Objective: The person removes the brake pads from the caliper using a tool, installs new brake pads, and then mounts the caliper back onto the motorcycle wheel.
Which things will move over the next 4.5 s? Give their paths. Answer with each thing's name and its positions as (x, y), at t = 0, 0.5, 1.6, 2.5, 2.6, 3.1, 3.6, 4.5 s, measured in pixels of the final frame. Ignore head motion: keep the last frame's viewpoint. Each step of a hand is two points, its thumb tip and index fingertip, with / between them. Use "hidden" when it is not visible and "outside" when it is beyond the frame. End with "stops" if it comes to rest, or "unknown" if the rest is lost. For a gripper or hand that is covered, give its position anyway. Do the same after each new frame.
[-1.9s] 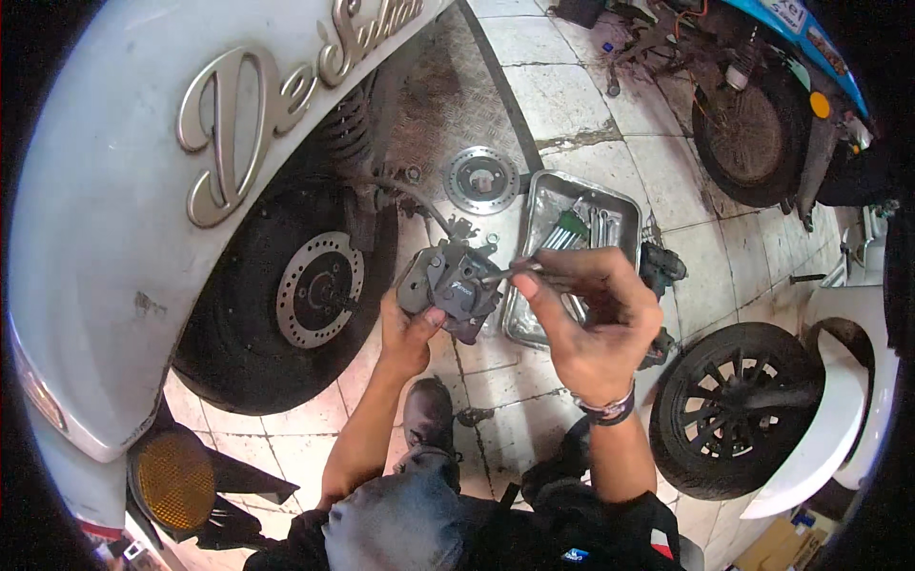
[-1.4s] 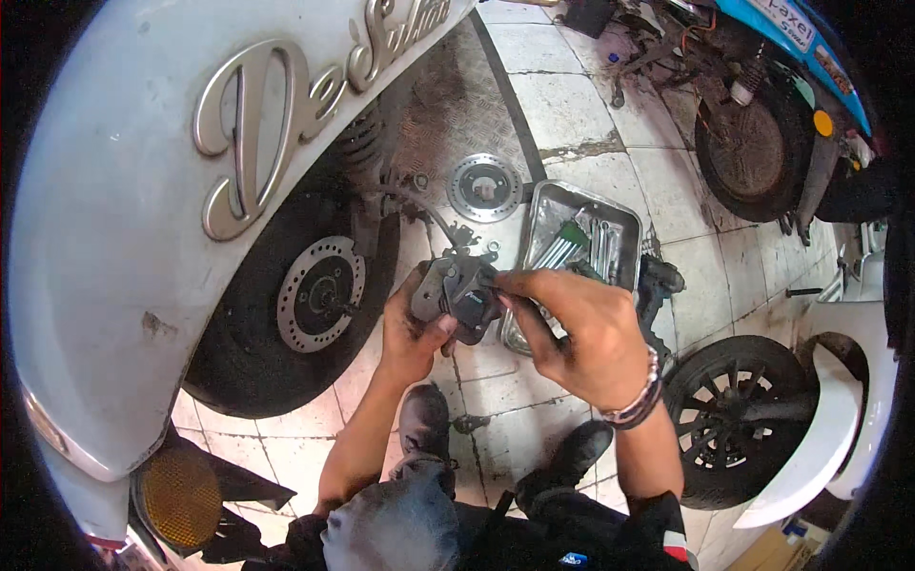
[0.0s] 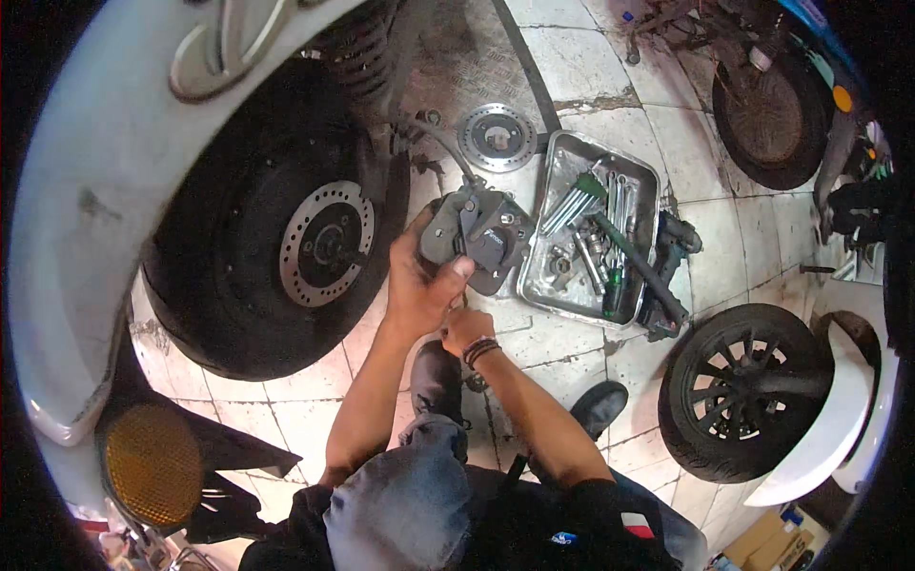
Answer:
dark gray brake caliper: (476, 238) (469, 241) (471, 242) (462, 249) (451, 245) (467, 247) stops
metal brake pad pin: (506, 218) (498, 220) (504, 226) (497, 234) (485, 227) (493, 228) stops
metal brake pad pin: hidden (555, 240) (518, 247) (504, 252) (506, 250) (513, 243) stops
long silver hex key: hidden hidden hidden hidden hidden hidden (579, 307) (512, 226)
left hand: (470, 258)/(453, 207) (464, 257)/(449, 204) (464, 257)/(447, 210) (453, 265)/(445, 213) (440, 266)/(429, 221) (461, 267)/(452, 211) stops
right hand: (447, 328)/(456, 318) (569, 244)/(567, 218) (554, 265)/(545, 240) (517, 259)/(537, 246) (497, 260)/(520, 253) (515, 332)/(512, 321) (583, 277)/(573, 271) (549, 258)/(543, 233)

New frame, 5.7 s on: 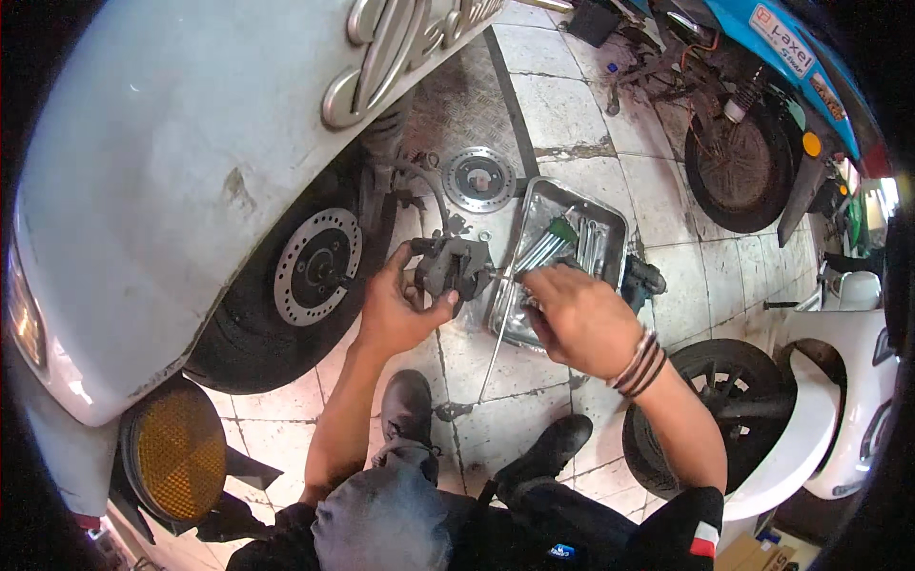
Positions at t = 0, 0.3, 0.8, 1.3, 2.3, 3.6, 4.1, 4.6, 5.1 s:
dark gray brake caliper: (450, 270) (453, 268) (447, 266) (450, 268) (451, 271) (448, 266) (431, 281) (427, 273) (417, 284)
long silver hex key: (496, 343) (498, 294) (510, 275) (525, 234) (510, 255) hidden hidden hidden hidden
left hand: (451, 292)/(426, 247) (448, 298)/(413, 248) (445, 297)/(410, 250) (446, 293)/(425, 244) (445, 292)/(423, 241) (452, 287)/(427, 241) (427, 268)/(434, 255) (420, 274)/(440, 246) (403, 275)/(431, 253)
right hand: (525, 303)/(528, 277) (510, 275)/(526, 283) (525, 335)/(499, 272) (545, 308)/(525, 269) (550, 333)/(517, 275) (517, 278)/(477, 234) (494, 269)/(491, 253) (493, 289)/(498, 270) (474, 331)/(484, 300)

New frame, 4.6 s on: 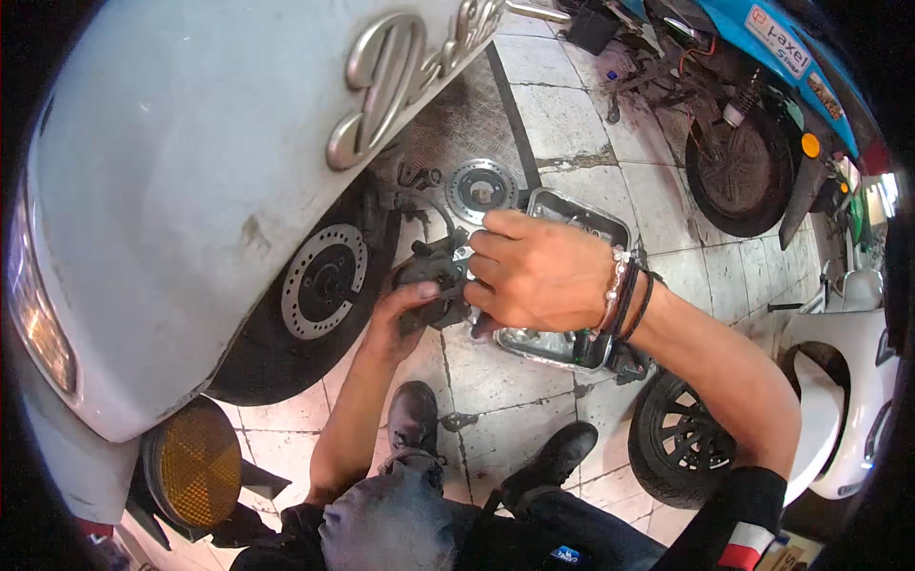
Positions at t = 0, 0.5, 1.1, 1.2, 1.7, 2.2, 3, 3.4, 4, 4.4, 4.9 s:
dark gray brake caliper: (432, 285) (423, 297) (429, 300) (430, 300) (428, 297) (432, 289) (434, 290) (433, 288) (440, 289) (444, 296) (480, 289)
long silver hex key: hidden hidden (489, 292) (486, 297) (469, 301) (466, 366) hidden hidden (504, 287) (484, 308) (528, 311)
left hand: (426, 287)/(445, 258) (408, 288)/(436, 265) (403, 277)/(435, 263) (404, 278)/(436, 261) (402, 280)/(432, 265) (434, 289)/(419, 260) (415, 285)/(413, 260) (409, 282)/(408, 257) (413, 279)/(416, 259) (375, 271)/(450, 249) (474, 254)/(503, 258)
right hand: (497, 302)/(502, 283) (479, 343)/(489, 312) (503, 300)/(507, 298) (498, 304)/(505, 296) (495, 307)/(496, 295) (486, 295)/(474, 329) (516, 409)/(464, 348) (548, 317)/(530, 270) (511, 366)/(486, 315) (487, 332)/(493, 329) (515, 315)/(533, 320)

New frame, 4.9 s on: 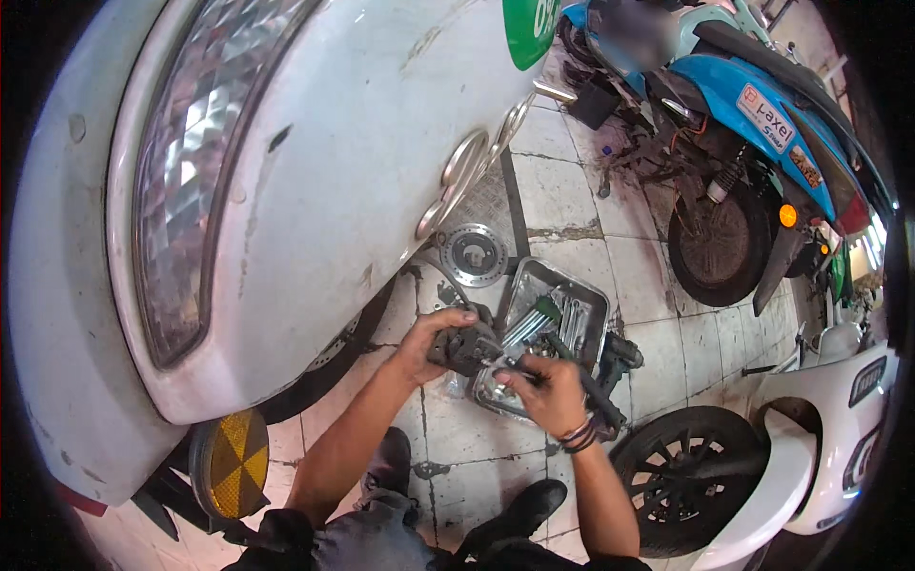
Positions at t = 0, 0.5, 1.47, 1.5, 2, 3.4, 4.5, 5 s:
dark gray brake caliper: (466, 344) (468, 330) (467, 341) (466, 340) (460, 342) (497, 322) (467, 344) (447, 349)
long silver hex key: (509, 368) (466, 369) (476, 300) (476, 298) (480, 270) (551, 343) (509, 332) (479, 361)
left hand: (464, 312)/(490, 318) (471, 316)/(482, 310) (453, 351)/(475, 314) (454, 353)/(475, 313) (442, 343)/(468, 319) (429, 282)/(509, 283) (438, 304)/(481, 305) (428, 298)/(468, 305)
right hand: (497, 370)/(513, 377) (442, 410)/(437, 379) (496, 231)/(508, 274) (499, 233)/(510, 275) (485, 340)/(499, 333) (566, 342)/(564, 338) (523, 337)/(526, 316) (486, 365)/(507, 383)

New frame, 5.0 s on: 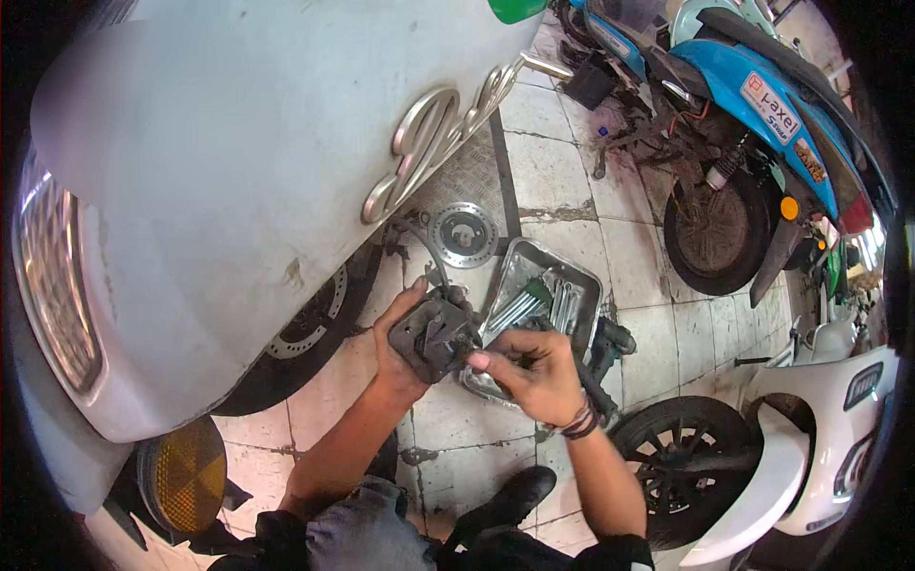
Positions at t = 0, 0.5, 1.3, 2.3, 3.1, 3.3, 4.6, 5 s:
dark gray brake caliper: (433, 335) (430, 332) (491, 301) (545, 262) (539, 249) (538, 260) (509, 285) (498, 288)
long silver hex key: (466, 350) (521, 343) hidden hidden hidden hidden hidden hidden
green-handled screwdriver: hidden hidden hidden hidden (561, 277) (556, 282) (531, 306) (527, 309)
left hand: (413, 281)/(455, 290) (418, 281)/(450, 290) (399, 243)/(507, 251) (464, 208)/(548, 231) (494, 206)/(539, 231) (501, 215)/(534, 235) (497, 278)/(515, 273) (490, 286)/(508, 281)
right hand: (473, 355)/(495, 373) (522, 337)/(529, 337) (506, 361)/(515, 351) (520, 335)/(528, 324) (574, 308)/(581, 295) (562, 312)/(567, 299) (546, 347)/(541, 312) (546, 348)/(537, 321)

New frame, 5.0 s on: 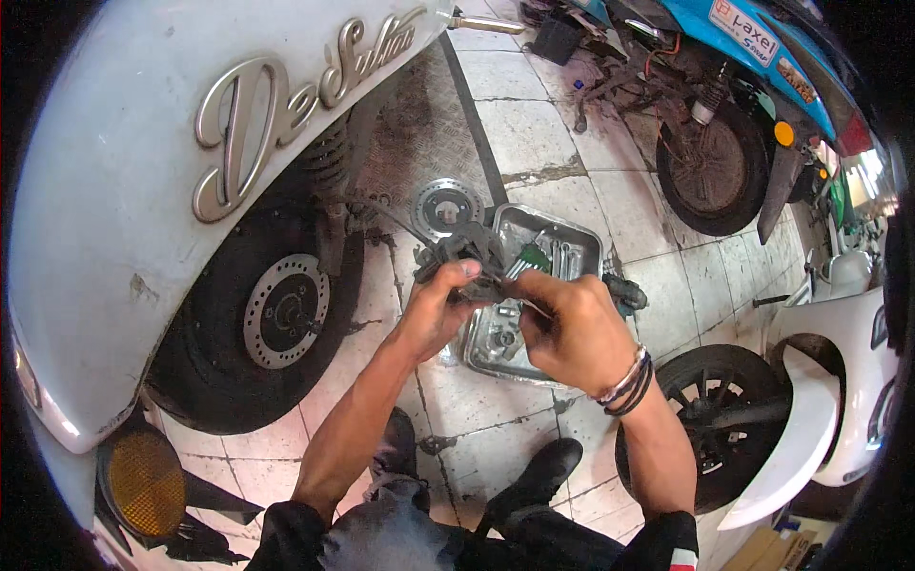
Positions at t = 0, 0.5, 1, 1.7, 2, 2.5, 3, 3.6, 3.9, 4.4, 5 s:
dark gray brake caliper: (466, 261) (477, 247) (485, 257) (414, 306) (419, 300) (478, 159) (416, 233) (376, 226) stops
green-handled screwdriver: (497, 280) (501, 275) (496, 285) (527, 336) (537, 340) (556, 347) stops
black caliper mounting bracket: hidden hidden hidden hidden hidden (426, 304) (426, 304) (426, 304) (408, 321) (341, 371) (302, 326)
left hand: (464, 260)/(487, 251) (456, 227)/(484, 232) (426, 225)/(475, 228) (391, 278)/(426, 273) (386, 278)/(420, 276) (381, 362)/(383, 340) (229, 479)/(225, 464) (307, 467)/(311, 451) (355, 448)/(363, 434) (360, 392)/(349, 362) (315, 337)/(307, 332)
right hand: (534, 318)/(518, 290) (509, 297)/(517, 284) (503, 295)/(511, 292) (532, 347)/(529, 330) (453, 322)/(466, 288) (447, 187)/(465, 135) (401, 224)/(401, 230) (453, 295)/(449, 275) (431, 333)/(420, 313) (364, 369)/(341, 348) (338, 308)/(335, 309)

